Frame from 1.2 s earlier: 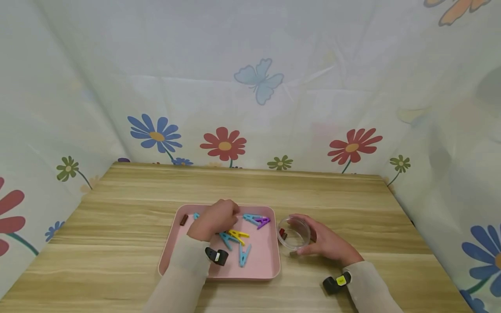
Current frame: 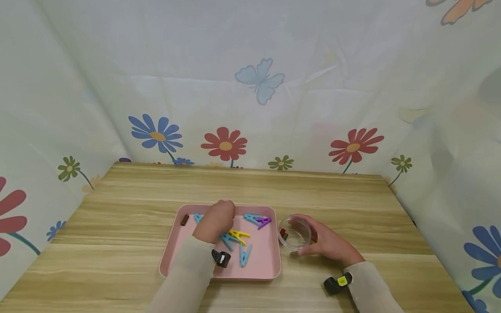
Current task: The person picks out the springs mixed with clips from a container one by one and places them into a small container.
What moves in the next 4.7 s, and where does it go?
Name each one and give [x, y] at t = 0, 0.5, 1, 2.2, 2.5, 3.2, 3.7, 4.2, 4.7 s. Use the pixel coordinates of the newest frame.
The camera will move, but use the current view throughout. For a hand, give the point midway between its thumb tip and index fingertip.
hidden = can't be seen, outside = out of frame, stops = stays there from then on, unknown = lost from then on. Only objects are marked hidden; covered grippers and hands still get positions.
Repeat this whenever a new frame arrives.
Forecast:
reddish-brown spring: hidden hidden [234, 207] [247, 203] [252, 205] [263, 209] [272, 213] [278, 216] [285, 222]
left hand: [229, 217] [229, 216] [235, 208] [249, 203] [254, 206] [264, 211] [273, 215] [279, 217] [286, 222]

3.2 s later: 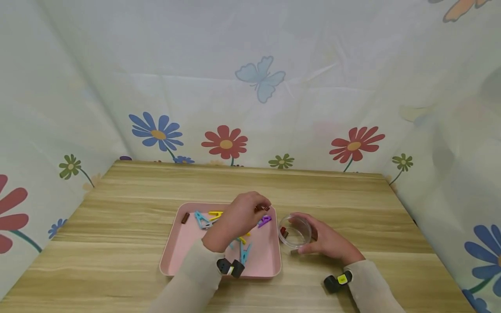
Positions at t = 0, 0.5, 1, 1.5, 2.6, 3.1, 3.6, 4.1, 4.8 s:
reddish-brown spring: [263, 208] [272, 212] [279, 214] [285, 220] [291, 227] hidden hidden hidden hidden
left hand: [264, 209] [273, 213] [279, 215] [286, 220] [291, 226] [291, 232] stops

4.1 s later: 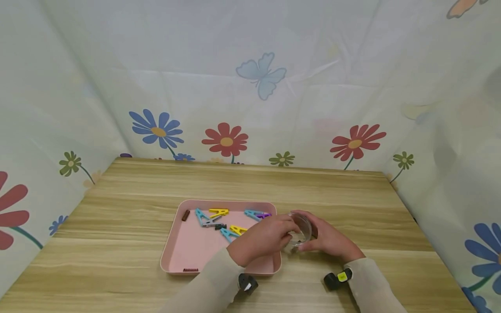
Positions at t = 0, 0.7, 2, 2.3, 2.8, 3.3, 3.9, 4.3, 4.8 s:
left hand: [290, 231] [288, 231] [275, 221] [271, 221] [266, 219] [256, 212] [245, 215] [239, 217] [235, 217]

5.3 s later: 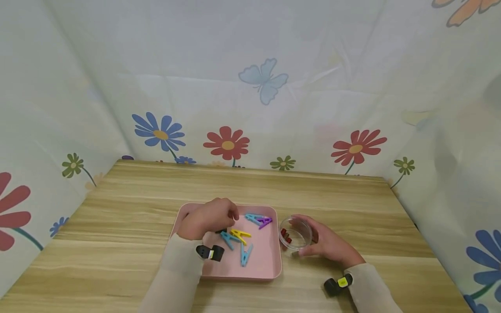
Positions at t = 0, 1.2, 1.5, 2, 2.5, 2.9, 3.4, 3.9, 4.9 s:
left hand: [232, 220] [227, 222] [227, 221] [228, 222] [225, 224] stops

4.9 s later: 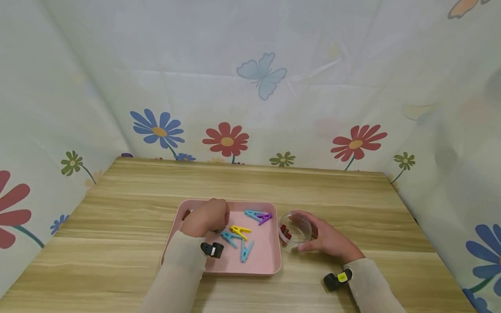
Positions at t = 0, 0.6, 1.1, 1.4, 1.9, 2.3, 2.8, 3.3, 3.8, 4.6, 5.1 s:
dark green spring: hidden hidden [232, 219] [234, 216] [236, 214] [240, 212] [243, 209] [247, 207] [251, 206] [260, 208] [263, 208]
left hand: [223, 223] [226, 224] [230, 221] [233, 218] [236, 218] [241, 215] [245, 213] [249, 210] [255, 208] [262, 211] [265, 211]

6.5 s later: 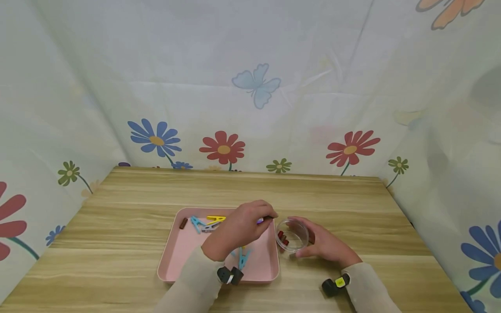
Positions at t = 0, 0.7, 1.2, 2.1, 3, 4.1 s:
dark green spring: [268, 217] [273, 221] [276, 222] [281, 227] hidden hidden
left hand: [270, 218] [275, 222] [277, 223] [281, 226] [284, 232] [287, 240]

